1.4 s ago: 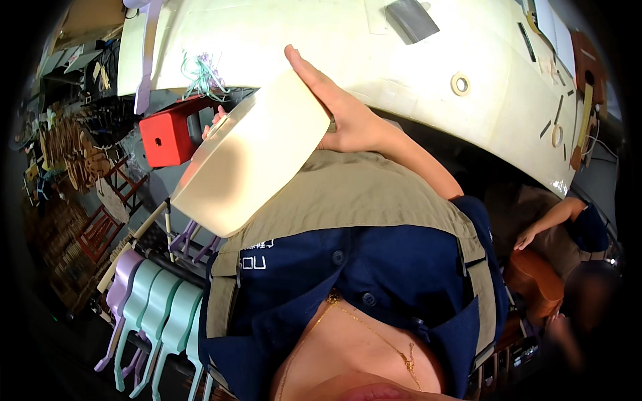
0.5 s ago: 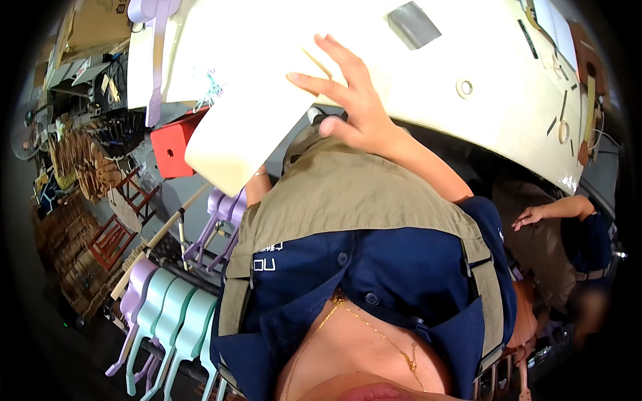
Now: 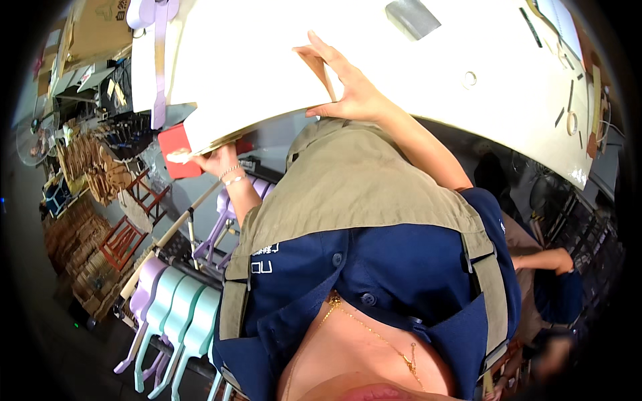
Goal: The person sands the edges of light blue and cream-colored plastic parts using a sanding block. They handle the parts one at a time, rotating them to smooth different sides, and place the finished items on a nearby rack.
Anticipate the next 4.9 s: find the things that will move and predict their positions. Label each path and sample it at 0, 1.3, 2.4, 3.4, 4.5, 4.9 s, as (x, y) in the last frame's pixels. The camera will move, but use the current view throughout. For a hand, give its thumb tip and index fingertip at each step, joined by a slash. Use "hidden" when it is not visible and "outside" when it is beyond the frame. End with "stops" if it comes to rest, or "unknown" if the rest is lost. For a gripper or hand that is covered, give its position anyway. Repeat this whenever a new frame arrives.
cream ukulele: (256, 92) (279, 122) (253, 128) (237, 141) (240, 145) (246, 145)
left hand: (189, 155)/(196, 133) (223, 141)/(230, 126) (193, 164)/(196, 147) (191, 165)/(195, 146) (195, 162)/(199, 143) (199, 160)/(203, 142)
right hand: (306, 116)/(302, 36) (331, 111)/(309, 63) (302, 124)/(285, 70) (299, 156)/(266, 122) (308, 163)/(275, 124) (308, 166)/(273, 134)

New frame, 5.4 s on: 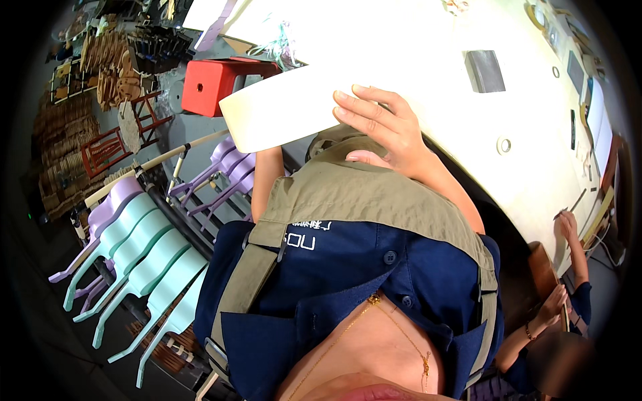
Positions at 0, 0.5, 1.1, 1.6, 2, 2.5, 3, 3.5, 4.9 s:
cream ukulele: (291, 105) (297, 98) (310, 104) (301, 109) (302, 108) (301, 106) (333, 82) (315, 111) (306, 128)
left hand: (239, 94)/(253, 81) (248, 90)/(262, 78) (252, 92)/(266, 81) (253, 93)/(269, 83) (255, 92)/(270, 83) (257, 92)/(273, 84) (263, 93)/(278, 88) (263, 99)/(278, 94) (267, 104)/(282, 100)
right hand: (353, 154)/(340, 110) (361, 143)/(355, 100) (374, 133)/(373, 94) (367, 146)/(363, 106) (367, 151)/(362, 109) (368, 149)/(366, 108) (403, 92)/(406, 55) (361, 149)/(409, 66) (361, 169)/(357, 133)

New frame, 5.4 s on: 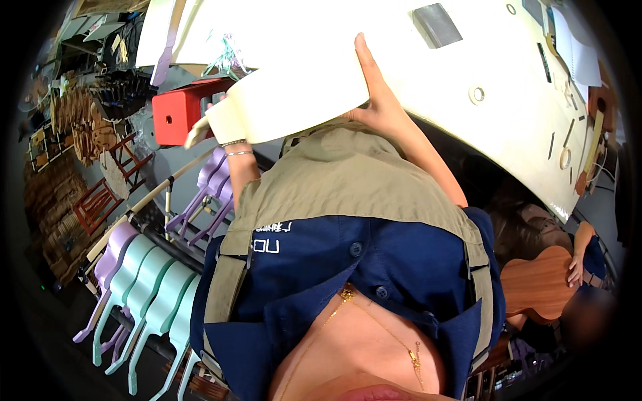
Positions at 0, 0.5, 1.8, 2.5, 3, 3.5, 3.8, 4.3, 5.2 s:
cream ukulele: (289, 95) (268, 78) (277, 36) (289, 37) (292, 33) (296, 31) (293, 36) (291, 45) (294, 42)
left hand: (211, 108)/(224, 98) (152, 100)/(168, 81) (175, 67)/(190, 56) (172, 66)/(189, 52) (173, 62)/(192, 47) (179, 63)/(198, 48) (188, 79)/(204, 63) (194, 89)/(206, 73) (191, 85)/(201, 69)
right hand: (332, 115)/(357, 39) (350, 94)/(385, 32) (404, 62)/(380, 49) (418, 67)/(389, 48) (421, 66)/(394, 54) (413, 61)/(404, 47) (384, 56)/(386, 45) (349, 51)/(387, 45) (354, 42)/(372, 15)

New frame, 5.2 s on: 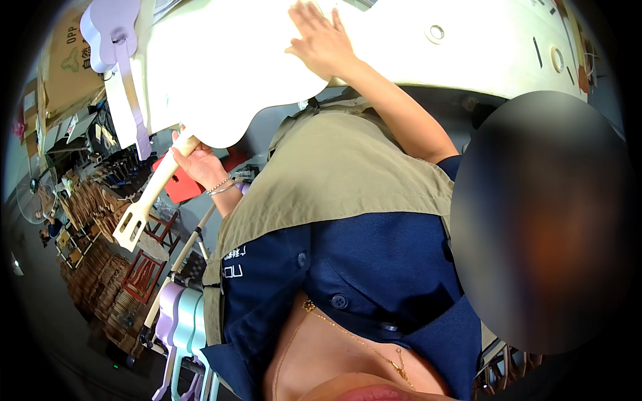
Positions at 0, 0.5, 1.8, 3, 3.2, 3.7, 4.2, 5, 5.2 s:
cream ukulele: (236, 72) (235, 72) (233, 71) (230, 74) (236, 89) (263, 62) (270, 48) (282, 48) (238, 58)
left hand: (170, 151)/(174, 132) (160, 155)/(164, 134) (156, 153)/(163, 131) (154, 152)/(162, 129) (148, 151)/(155, 120) (172, 115)/(160, 80) (137, 132)/(133, 94) (133, 121)/(126, 91) (124, 102)/(113, 93)
right hand: (287, 44)/(291, 10) (350, 28)/(313, 24) (356, 24)/(314, 18) (366, 25)/(327, 15) (343, 49)/(339, 29) (369, 36)/(359, 17) (384, 12)/(356, 11) (384, 17)/(356, 13) (363, 26)/(357, 27)

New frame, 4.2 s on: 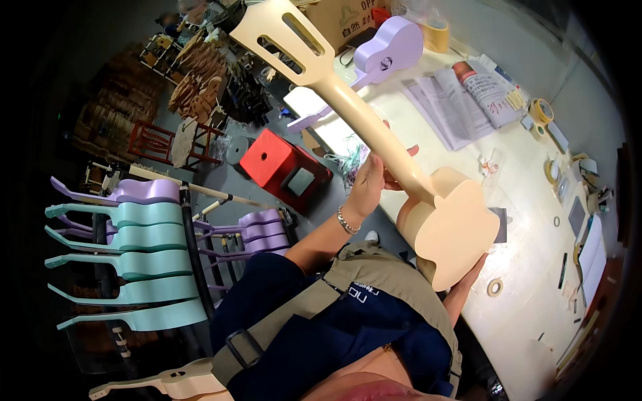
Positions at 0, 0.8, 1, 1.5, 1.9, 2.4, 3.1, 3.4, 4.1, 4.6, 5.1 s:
cream ukulele: (436, 209) (440, 216) (418, 190) (433, 189) (448, 196) (444, 203) (434, 201) (428, 194) (435, 196) (440, 201) (430, 210)
small roll of masking tape: (495, 288) (495, 288) (495, 288) (499, 262) (490, 176) (487, 186) (501, 146) (482, 55) (474, 39) (480, 172) (470, 178)
left hand: (373, 153)/(381, 127) (380, 147)/(382, 119) (381, 127)/(373, 104) (398, 94)/(395, 72) (456, 164)/(463, 138) (451, 161)/(447, 151) (426, 149)/(428, 128) (414, 149)/(432, 129) (417, 149)/(429, 132) (433, 150)/(431, 132) (426, 159)/(420, 152)
right hand: (487, 250)/(476, 234) (483, 253)/(475, 234) (469, 245)/(465, 241) (492, 253)/(495, 257) (466, 186)/(474, 180) (469, 163)/(471, 169) (453, 156)/(464, 153) (433, 83)/(437, 69) (438, 34)/(435, 16) (445, 170)/(454, 137) (456, 155)/(455, 155)

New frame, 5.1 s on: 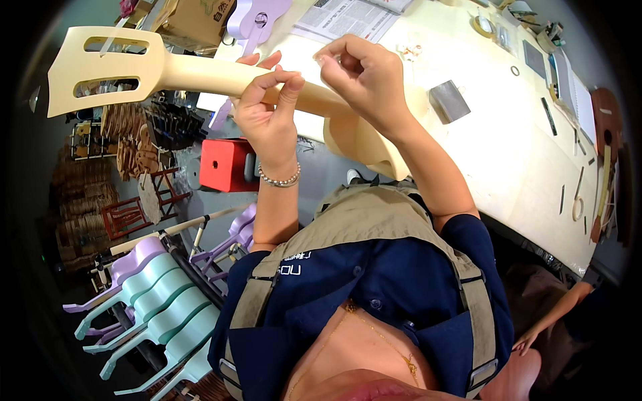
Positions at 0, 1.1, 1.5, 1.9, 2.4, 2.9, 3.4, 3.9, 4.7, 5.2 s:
cream ukulele: (341, 120) (321, 130) (319, 129) (322, 128) (324, 128) stops
small roll of masking tape: (341, 62) (432, 138) (397, 118) (407, 115) (428, 132) (422, 130) (421, 132) (422, 132) (414, 128) (407, 121)
left hand: (301, 76)/(293, 75) (230, 147)/(211, 137) (229, 146)/(210, 134) (230, 142)/(210, 130) (232, 139)/(205, 135) (229, 137)/(225, 134) (229, 136)/(223, 130) (231, 135)/(228, 131) (228, 139)/(224, 136) (229, 139)/(222, 135)
right hand: (337, 53)/(337, 53) (408, 146)/(410, 144) (368, 141)/(371, 139) (366, 139)/(381, 134) (412, 131)/(406, 133) (425, 130)/(409, 128) (427, 133)/(405, 129) (415, 134)/(404, 131) (382, 143)/(390, 139) (378, 142)/(381, 137)

